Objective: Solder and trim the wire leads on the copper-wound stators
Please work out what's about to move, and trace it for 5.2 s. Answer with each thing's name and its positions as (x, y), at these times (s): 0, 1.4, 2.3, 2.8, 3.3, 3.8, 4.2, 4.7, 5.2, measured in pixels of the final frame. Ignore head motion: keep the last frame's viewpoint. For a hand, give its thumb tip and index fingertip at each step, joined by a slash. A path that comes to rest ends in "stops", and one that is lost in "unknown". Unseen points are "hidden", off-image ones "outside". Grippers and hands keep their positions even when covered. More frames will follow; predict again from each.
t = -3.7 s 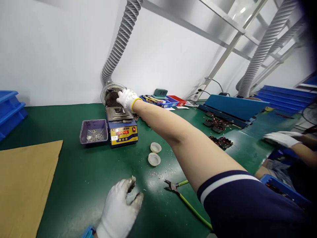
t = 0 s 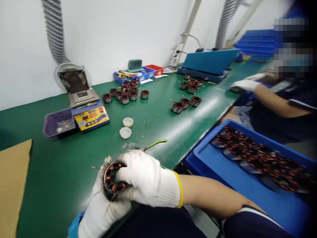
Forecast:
copper-wound stator: (116, 180) (125, 174) (131, 166) (135, 126) (131, 127) (129, 122) (126, 126) (102, 104) (80, 83)
left hand: (126, 185)/(117, 161) (108, 174)/(107, 174) (110, 176)/(117, 164) (103, 165)/(108, 158) (108, 164)/(109, 158) (110, 163)/(109, 157) (111, 166)/(111, 158) (114, 170)/(113, 158) (111, 165)/(113, 155)
right hand: (120, 197)/(118, 178) (121, 190)/(122, 157) (131, 183)/(127, 151) (134, 134)/(134, 118) (131, 136)/(128, 122) (125, 123)/(126, 123) (123, 128)/(125, 130) unknown

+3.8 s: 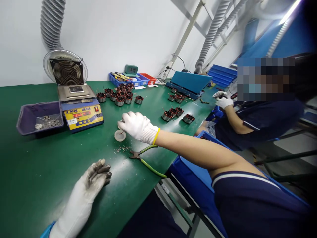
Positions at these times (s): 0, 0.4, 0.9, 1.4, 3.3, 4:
copper-wound stator: (126, 124) (123, 128) (99, 102) (75, 74) (92, 176) (107, 186)
left hand: (110, 169)/(103, 161) (110, 172)/(103, 162) (108, 176)/(106, 162) (105, 170)/(106, 159) (85, 167)/(95, 160) (110, 179)/(103, 166)
right hand: (122, 125)/(122, 125) (120, 131)/(121, 132) unknown

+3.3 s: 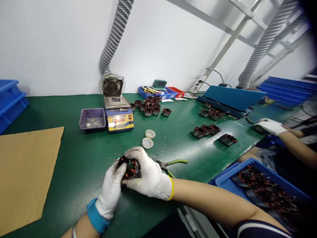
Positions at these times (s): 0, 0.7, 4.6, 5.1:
copper-wound stator: (129, 169) (139, 183) hidden hidden
left hand: (126, 160)/(129, 158) (142, 178)/(135, 166) unknown
right hand: (125, 183)/(126, 155) (149, 197)/(143, 179) unknown

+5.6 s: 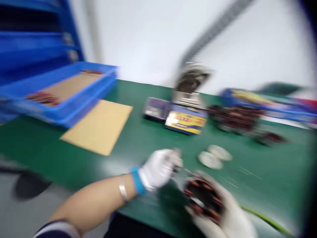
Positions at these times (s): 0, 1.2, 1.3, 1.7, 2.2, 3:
copper-wound stator: hidden (227, 211) (235, 205) (249, 166) (237, 161) (239, 155)
left hand: (167, 150)/(170, 159) (215, 198)/(191, 186) (211, 193)/(195, 182) (211, 189)/(196, 184) (202, 192)/(196, 188) (203, 193)/(194, 188)

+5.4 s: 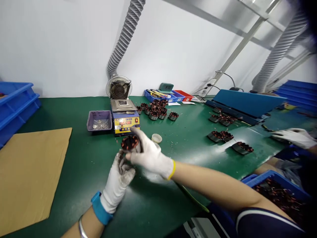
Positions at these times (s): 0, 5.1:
copper-wound stator: (215, 137) (219, 132)

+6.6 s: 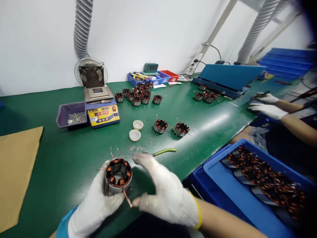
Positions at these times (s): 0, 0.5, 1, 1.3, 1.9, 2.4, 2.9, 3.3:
copper-wound stator: (118, 177) (120, 192) (135, 186) (135, 193) (141, 182) (150, 143) (145, 131) (146, 124)
left hand: (128, 190)/(122, 163) (99, 166)/(110, 169) (117, 168)/(115, 177) (122, 179)/(118, 188) (125, 192)/(119, 167) (121, 176)/(113, 153) (122, 175)/(116, 155) (122, 175)/(118, 157)
right hand: (129, 201)/(131, 159) (118, 218)/(120, 171) (133, 204)/(135, 167) (137, 206)/(135, 173) (139, 205)/(139, 163) (148, 157)/(147, 133) (141, 140)/(140, 124) (142, 132)/(139, 117)

